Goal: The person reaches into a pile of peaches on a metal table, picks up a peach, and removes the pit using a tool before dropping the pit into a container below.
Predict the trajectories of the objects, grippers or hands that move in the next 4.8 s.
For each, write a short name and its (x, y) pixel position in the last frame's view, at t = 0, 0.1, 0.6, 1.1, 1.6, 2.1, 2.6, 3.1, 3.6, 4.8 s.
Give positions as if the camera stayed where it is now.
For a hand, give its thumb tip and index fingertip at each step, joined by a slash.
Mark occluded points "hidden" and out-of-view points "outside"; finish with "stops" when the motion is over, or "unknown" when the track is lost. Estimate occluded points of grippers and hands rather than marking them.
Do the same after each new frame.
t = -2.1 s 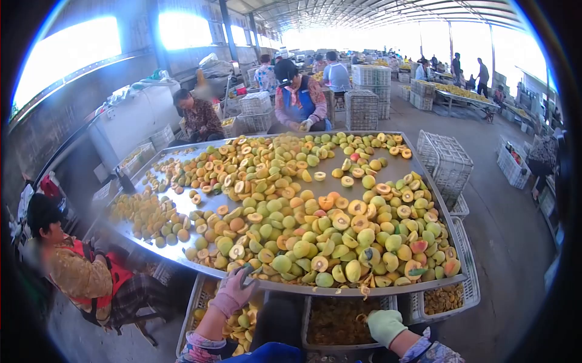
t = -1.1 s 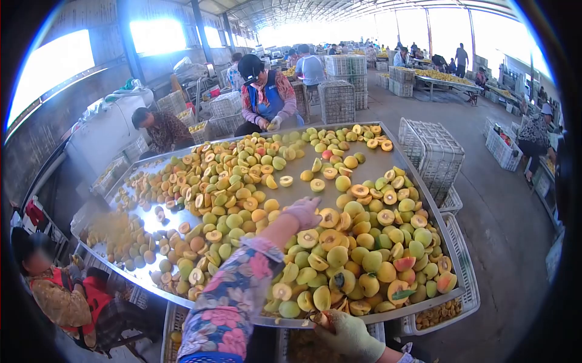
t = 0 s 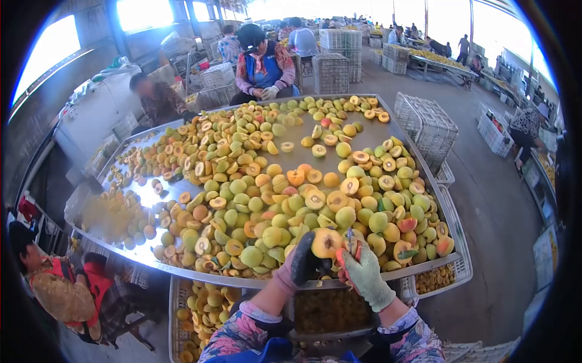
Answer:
metal pitting tool: (351, 243) (348, 245) (330, 256) (325, 264) (320, 265) (318, 267) (320, 268) (319, 265) (318, 267) (342, 294)
yellow peach half: (326, 243) (322, 242) (319, 250) (318, 255) (316, 253) (315, 255) (316, 254) (317, 253) (319, 254) (332, 290)
left hand: (321, 249)/(322, 235) (321, 246)/(323, 228) (326, 254)/(326, 239) (323, 246)/(327, 237) (322, 245)/(322, 238) (321, 243)/(324, 242) (317, 240)/(321, 239) (317, 237)/(322, 238) (321, 238)/(326, 239) (329, 296)/(329, 284)
right hand: (344, 249)/(344, 249) (342, 253)/(343, 252) (330, 267)/(337, 255) (322, 277)/(324, 276) (315, 279)/(317, 276) (316, 281)/(319, 276) (314, 280)/(315, 279) (314, 279)/(314, 281) (312, 280)/(317, 283) (341, 308)/(346, 300)

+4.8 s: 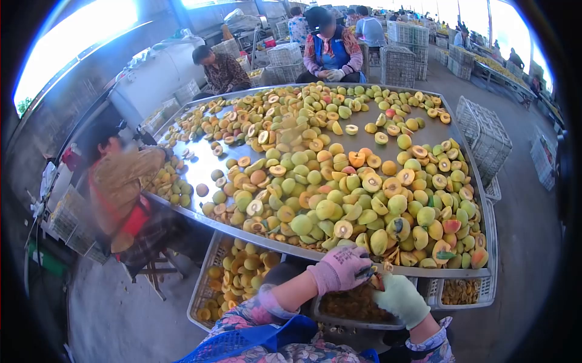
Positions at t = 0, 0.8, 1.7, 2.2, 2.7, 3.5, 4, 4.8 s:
metal pitting tool: (378, 278) (374, 291) (359, 295) hidden hidden (405, 223) (389, 235) (384, 241)
yellow peach half: (371, 271) hidden (260, 196) hidden hidden hidden hidden hidden
yellow peach half: hidden hidden hidden hidden (321, 145) (372, 231) (373, 225) (373, 235)
left hand: (366, 277)/(369, 265) (362, 295)/(356, 286) (264, 203)/(256, 189) unknown
right hand: (374, 291)/(380, 285) (382, 298)/(383, 295) (362, 298)/(364, 295) unknown

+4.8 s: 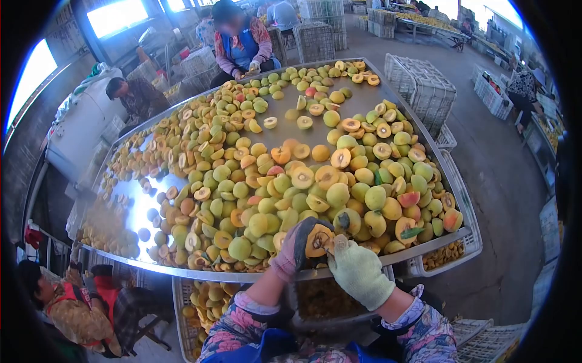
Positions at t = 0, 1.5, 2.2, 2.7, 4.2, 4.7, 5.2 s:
metal pitting tool: (331, 245) (319, 253) (302, 254) (303, 254) (301, 257) (302, 260) (311, 247)
yellow peach half: (317, 241) (308, 242) (297, 238) (299, 239) (299, 241) (302, 241) (304, 235)
left hand: (328, 248)/(329, 231) (316, 241)/(313, 220) (287, 219)/(301, 221) (293, 222)/(305, 222) (291, 221)/(306, 224) (294, 221)/(308, 223) (290, 212)/(305, 216)
right hand: (334, 257)/(340, 246) (318, 268)/(323, 260) (299, 271)/(303, 270) (301, 270)/(305, 273) (293, 274)/(298, 278) (295, 277)/(301, 277) (307, 264)/(312, 249)

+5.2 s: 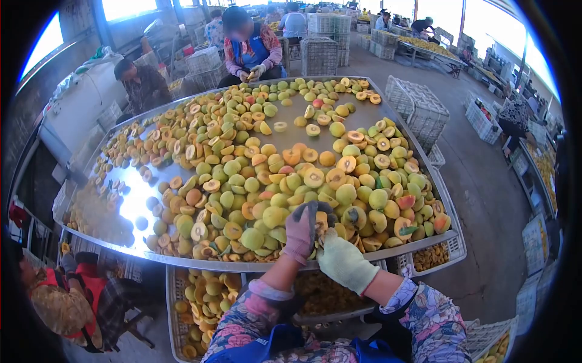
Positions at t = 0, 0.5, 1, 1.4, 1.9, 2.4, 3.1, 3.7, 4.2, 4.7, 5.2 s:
metal pitting tool: (325, 237) (324, 241) (321, 243) (322, 239) (330, 232) (349, 245) (364, 289) (361, 295) (373, 244) (390, 212) (378, 215)
yellow peach half: (321, 225) (320, 229) (320, 226) (319, 224) (318, 231) (328, 242) (255, 276) (202, 294) hidden hidden hidden
orange-yellow peach half: (336, 178) (336, 178) (336, 178) (336, 178) (336, 178) (336, 178) (336, 178) (336, 178) (336, 178) (342, 174) (355, 221)
left hand: (310, 203)/(322, 208) (313, 201)/(332, 210) (316, 212)/(324, 206) (313, 207)/(319, 207) (298, 199)/(312, 205) (334, 246)/(338, 231) (342, 302)/(344, 291) (210, 289)/(205, 279) (331, 187)/(319, 165) (343, 180)/(339, 166) (346, 223)/(347, 209)
right hand: (321, 253)/(325, 240) (315, 252)/(317, 254) (311, 256)/(314, 259) (316, 252)/(319, 245) (332, 239)/(339, 232) (347, 258)/(354, 250) (370, 300)/(369, 294) (365, 301)/(369, 294) (367, 260)/(374, 255) (381, 223)/(382, 219) (368, 220)/(363, 223)

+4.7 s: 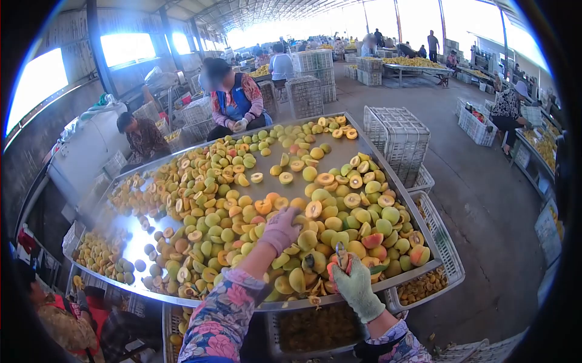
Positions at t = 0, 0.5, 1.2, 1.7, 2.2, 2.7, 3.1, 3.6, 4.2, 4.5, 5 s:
metal pitting tool: (342, 256) (322, 261) (304, 274) (294, 284) (287, 279) (284, 284) (284, 289) (283, 294) stops
orange-yellow peach half: (300, 221) (302, 267) (297, 284) (293, 284) (279, 273) (282, 279) (275, 281) stops
left hand: (300, 227)/(297, 214) (288, 270)/(297, 256) (300, 292)/(297, 266) (298, 282)/(295, 262) (268, 258)/(287, 260) (285, 278)/(277, 261) (285, 283)/(285, 276) (283, 276)/(283, 265) (289, 287)/(274, 254) (288, 283)/(279, 255) (288, 277)/(277, 256)
right hand: (331, 267)/(335, 263) (310, 267)/(309, 269) (296, 285)/(300, 274) (284, 288)/(289, 288) (285, 289)/(291, 280) (284, 294)/(290, 284) (284, 299)/(289, 291) (282, 304)/(286, 298) (277, 305)/(281, 303) stops

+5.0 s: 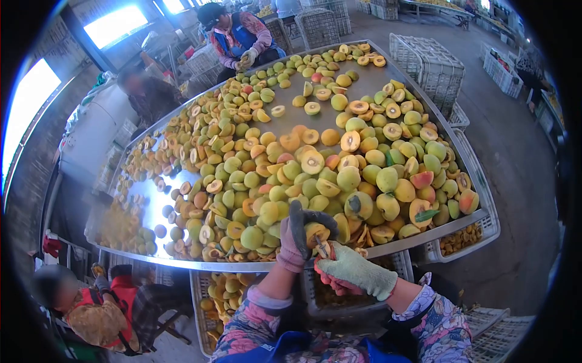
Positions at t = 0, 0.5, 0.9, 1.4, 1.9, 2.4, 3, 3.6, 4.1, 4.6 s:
metal pitting tool: (324, 250) (322, 250) (326, 250) (340, 248) (343, 275) (348, 279) (388, 164) (340, 115) (338, 136) (333, 176)
orange-yellow peach half: (316, 235) (317, 235) (321, 234) (330, 237) (229, 252) (217, 298) hidden hidden hidden hidden
left hand: (331, 228)/(316, 202) (327, 232)/(315, 203) (329, 234)/(310, 200) (338, 224)/(339, 212) (233, 243)/(238, 244) (224, 293)/(219, 291) (309, 209)/(308, 195) (311, 219)/(309, 200) (300, 203)/(295, 183) (311, 210)/(301, 181)
right hand: (316, 265)/(320, 265) (316, 268)/(316, 267) (319, 269)/(315, 269) (337, 263)/(344, 252) (347, 291)/(354, 295) (354, 289)/(356, 284) (384, 180)/(395, 176) (339, 129)/(347, 112) (328, 111)/(327, 128) (322, 187)/(341, 194)

